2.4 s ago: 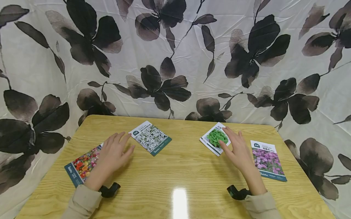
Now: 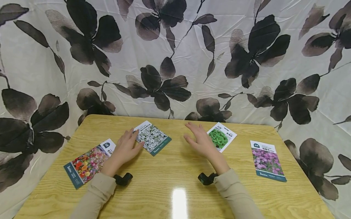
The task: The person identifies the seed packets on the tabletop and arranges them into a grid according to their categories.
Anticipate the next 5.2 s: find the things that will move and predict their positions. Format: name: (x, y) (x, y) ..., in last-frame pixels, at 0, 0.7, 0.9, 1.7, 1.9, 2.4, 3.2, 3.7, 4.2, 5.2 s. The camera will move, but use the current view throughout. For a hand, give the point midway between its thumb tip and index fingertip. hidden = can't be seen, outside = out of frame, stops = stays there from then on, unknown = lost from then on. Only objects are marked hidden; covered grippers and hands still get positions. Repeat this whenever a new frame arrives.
white flower seed packet: (150, 138) (150, 138) (150, 138) (150, 138) (150, 138) (151, 139) (153, 141) (153, 142) (154, 142) (156, 143)
right hand: (180, 129) (162, 138) (159, 140) (153, 143) (152, 143) (153, 143) (155, 147) unknown

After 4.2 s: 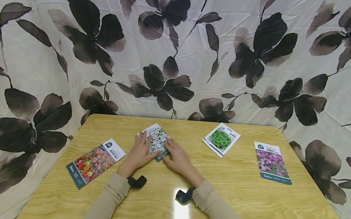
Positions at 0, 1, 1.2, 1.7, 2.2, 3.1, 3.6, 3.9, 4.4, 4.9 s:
white flower seed packet: (156, 142) (158, 144) (159, 144) (161, 145) (161, 144) (164, 143) (165, 143) (165, 144) (166, 146) (168, 149)
left hand: (151, 143) (153, 143) (153, 144) (155, 144) (156, 143) (159, 141) (160, 141) unknown

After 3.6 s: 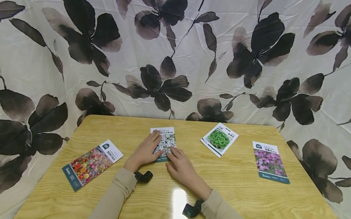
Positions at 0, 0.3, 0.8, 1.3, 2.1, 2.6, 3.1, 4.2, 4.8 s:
white flower seed packet: (163, 144) (163, 145) (164, 147) (166, 149) (166, 147) (167, 146) (167, 144) (169, 138) (169, 138)

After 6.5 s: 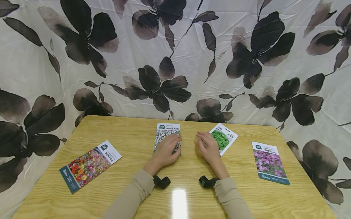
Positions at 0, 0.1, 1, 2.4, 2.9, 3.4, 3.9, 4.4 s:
left hand: (176, 142) (178, 142) (202, 145) (207, 146) (207, 146) (207, 148) (206, 149) (203, 151)
right hand: (192, 136) (195, 135) (220, 132) (218, 135) (217, 135) (216, 135) (214, 136) (211, 137)

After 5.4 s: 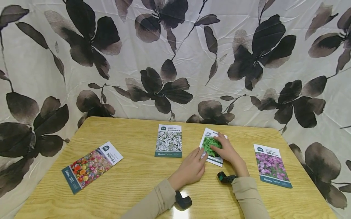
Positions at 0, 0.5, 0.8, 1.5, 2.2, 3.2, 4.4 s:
green herb seed packet: (212, 147) (210, 147) (208, 148) (205, 149) (203, 149) (199, 143) (199, 142)
left hand: (201, 158) (199, 161) (198, 162) (194, 166) (193, 166) (190, 162) (189, 168)
right hand: (207, 141) (203, 140) (200, 141) (195, 142) (192, 143) stops

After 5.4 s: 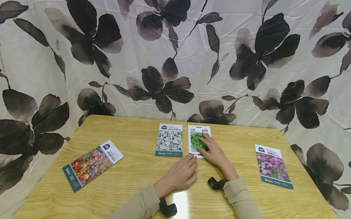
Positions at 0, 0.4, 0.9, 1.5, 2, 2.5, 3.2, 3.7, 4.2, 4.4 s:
left hand: (191, 166) (191, 166) (192, 165) (181, 151) (171, 144) (171, 144) (170, 144) (170, 144) (169, 147) (169, 149)

